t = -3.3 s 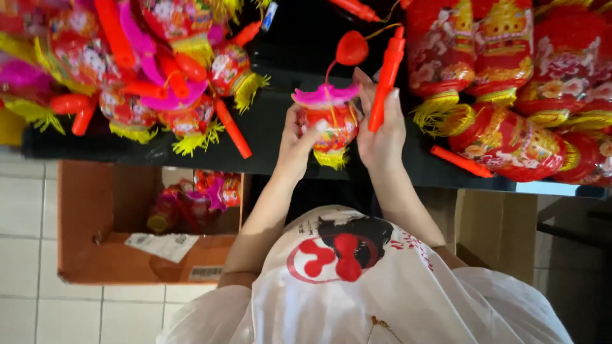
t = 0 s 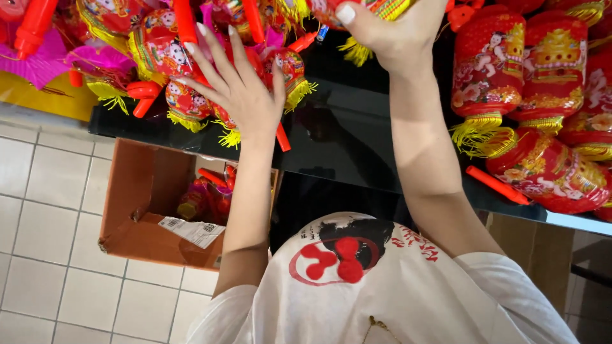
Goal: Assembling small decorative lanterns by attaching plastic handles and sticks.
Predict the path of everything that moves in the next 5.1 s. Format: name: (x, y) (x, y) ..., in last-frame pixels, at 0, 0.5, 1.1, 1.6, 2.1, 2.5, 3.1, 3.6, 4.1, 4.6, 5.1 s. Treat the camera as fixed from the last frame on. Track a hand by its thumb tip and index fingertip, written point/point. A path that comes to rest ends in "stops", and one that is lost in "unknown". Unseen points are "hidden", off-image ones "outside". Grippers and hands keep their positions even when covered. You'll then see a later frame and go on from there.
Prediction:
small red lantern with pink roof and yellow tassel: hidden hidden (523, 54) (497, 89) (429, 105) (417, 94) (405, 97) (402, 96) (389, 98) (406, 96) (397, 100)
red plastic handle tube: hidden hidden (356, 14) (375, 95) (388, 149) (384, 135) (370, 134) (370, 125) (365, 141) (373, 104) (368, 134)
red handle cap on a string: hidden hidden hidden hidden (367, 134) (365, 121) (364, 103) (362, 89) (360, 121) (356, 114) (352, 108)
left hand: (274, 58)/(230, 29) (311, 38)/outside (287, 4)/outside (410, 107)/(407, 24) (396, 123)/(391, 76) (389, 85)/(376, 88) (400, 90)/(385, 75) (382, 93)/(365, 85) (377, 107)/(371, 76) (358, 83)/(366, 68) (356, 81)/(356, 78)

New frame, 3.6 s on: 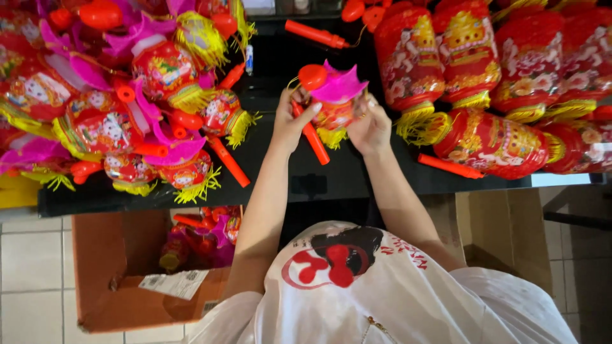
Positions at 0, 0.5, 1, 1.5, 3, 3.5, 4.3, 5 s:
small red lantern with pink roof and yellow tassel: (335, 105) (324, 110) (336, 106) (331, 111) (317, 94) (323, 91) (296, 91) (321, 114)
red plastic handle tube: (314, 140) (312, 155) (307, 122) (313, 149) (315, 139) (309, 122) (304, 143) (297, 155)
red handle cap on a string: (296, 108) (303, 138) (297, 133) (290, 129) (290, 116) (288, 118) (284, 121) (295, 134)
left hand: (316, 107)/(298, 103) (317, 120)/(304, 92) (287, 105)/(291, 89) (290, 101)/(290, 98) (323, 120)/(301, 87) (336, 122)/(308, 87) (280, 110)/(282, 95) (297, 122)/(307, 103)
right hand: (366, 103)/(363, 112) (329, 132)/(341, 88) (343, 135)/(347, 84) (347, 137)/(342, 88) (342, 110)/(340, 120) (331, 120)/(342, 113) (354, 109)/(355, 99) (337, 98)/(336, 69)

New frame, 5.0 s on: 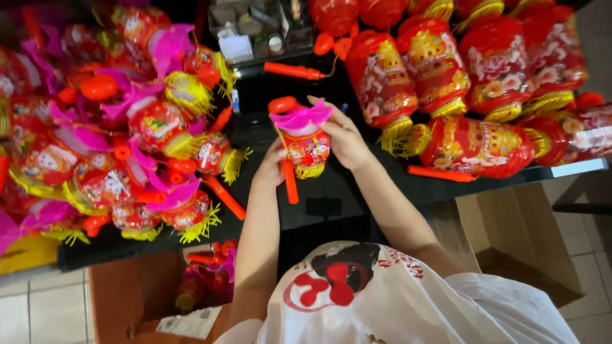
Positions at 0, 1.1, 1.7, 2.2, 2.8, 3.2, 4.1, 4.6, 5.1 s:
small red lantern with pink roof and yellow tassel: (306, 141) (318, 125) (316, 130) (315, 127) (323, 128) (312, 128) (315, 120) (318, 124) (324, 128)
red plastic handle tube: (291, 182) (304, 171) (280, 158) (294, 156) (273, 158) (289, 154) (291, 156) (290, 158) (276, 146)
red handle cap on a string: (286, 162) (296, 140) (258, 134) (278, 132) (253, 132) (267, 132) (277, 129) (268, 136) (265, 128)
left hand: (286, 152)/(293, 132) (319, 161)/(317, 153) (286, 145)/(288, 136) (319, 160)/(309, 144) (283, 147)/(279, 149) (319, 156)/(299, 143) (315, 159)/(299, 154) (304, 142)/(294, 151) (311, 154)/(283, 152)
right hand: (315, 126)/(311, 100) (331, 125)/(333, 92) (336, 128)/(329, 95) (330, 131)/(334, 92) (342, 126)/(343, 85) (325, 140)/(337, 90) (326, 130)/(345, 87) (329, 135)/(348, 87) (330, 160)/(342, 94)

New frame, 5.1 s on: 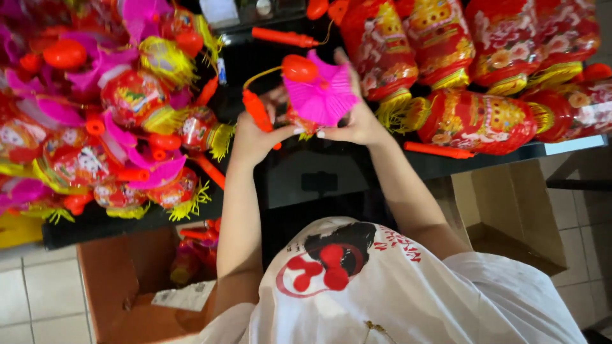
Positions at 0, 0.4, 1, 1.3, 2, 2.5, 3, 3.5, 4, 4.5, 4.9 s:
small red lantern with pink roof and yellow tassel: (316, 100) (320, 102) (288, 108) (242, 118) (235, 172) (255, 115) (252, 105) (245, 55) stops
red plastic handle tube: (263, 120) (251, 130) (278, 130) (300, 103) (344, 80) (328, 76) (325, 95) (325, 91) (313, 93) stops
red handle cap on a string: (251, 99) (250, 124) (253, 85) (269, 77) (308, 56) (317, 35) (309, 65) (304, 65) (285, 78) (282, 83) (278, 81)
left hand: (301, 129)/(271, 126) (272, 110)/(272, 113) (268, 105)/(287, 99) (304, 96)/(303, 77) (273, 171)/(235, 84) (266, 126)/(269, 103) (280, 116)/(242, 106) (312, 94)/(305, 78) (284, 81)/(289, 64) (281, 85)/(285, 74) (277, 83)/(281, 72)
right hand: (321, 135)/(335, 62) (320, 131)/(343, 112) (301, 113)/(301, 83) (313, 123)/(310, 90) (344, 98)/(329, 75) (330, 81)/(311, 75) (331, 98)/(314, 92) (332, 90)/(321, 84) (326, 91)/(315, 86) (317, 102)/(316, 96) (322, 98)/(328, 111)

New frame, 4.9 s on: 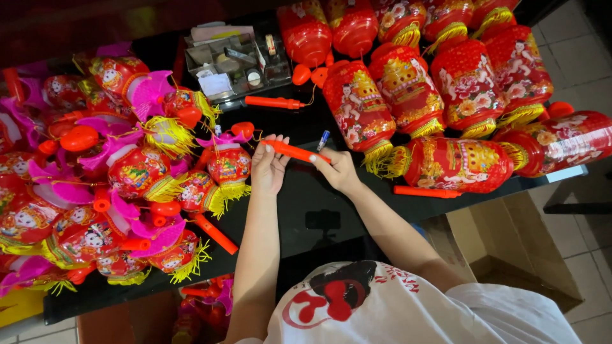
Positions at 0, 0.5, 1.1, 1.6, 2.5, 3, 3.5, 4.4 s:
red plastic handle tube: (302, 155) (300, 148) (302, 149) (302, 149) (305, 136) (282, 153) (287, 159) (295, 159)
red handle cap on a string: (271, 144) (269, 143) (269, 143) (269, 143) (271, 150) (266, 152) (271, 153) (275, 157)
left hand: (270, 146)/(273, 136) (270, 144)/(272, 135) (271, 144)/(273, 135) (270, 145)/(273, 136) (267, 141)/(275, 140) (280, 149)/(272, 148) (280, 148)/(281, 152) (296, 157)/(282, 157)
right hand: (311, 158)/(318, 169) (317, 150)/(313, 156) (313, 155)/(309, 144) (310, 156)/(307, 145) (319, 153)/(318, 142) (309, 153)/(313, 132) (313, 152)/(319, 131) (317, 151)/(315, 141)

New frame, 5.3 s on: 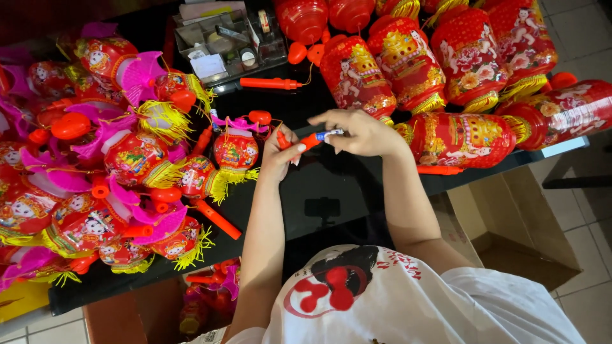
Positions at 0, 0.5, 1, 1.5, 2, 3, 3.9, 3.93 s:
red plastic handle tube: (303, 145) (297, 142) (295, 142) (292, 141) (292, 139) (294, 158) (279, 176) (278, 175)
red handle cap on a string: (282, 140) (279, 137) (277, 137) (275, 136) (274, 134) (274, 155) stops
blue and white battery: (330, 135) (322, 111) (314, 120) (316, 118) (318, 122) hidden hidden hidden
left hand: (305, 145)/(288, 140) (296, 139)/(286, 138) (293, 137)/(285, 137) (291, 136)/(283, 135) (289, 139)/(282, 137) (292, 166)/(278, 158) (272, 181)/(273, 165) (271, 181)/(272, 165)
right hand: (329, 138)/(314, 126) (327, 105)/(318, 94) (315, 119)/(311, 101) (316, 118)/(322, 104) (311, 129)/(312, 111) (275, 125)/(265, 112) (213, 129)/(209, 118) (216, 126)/(209, 119)

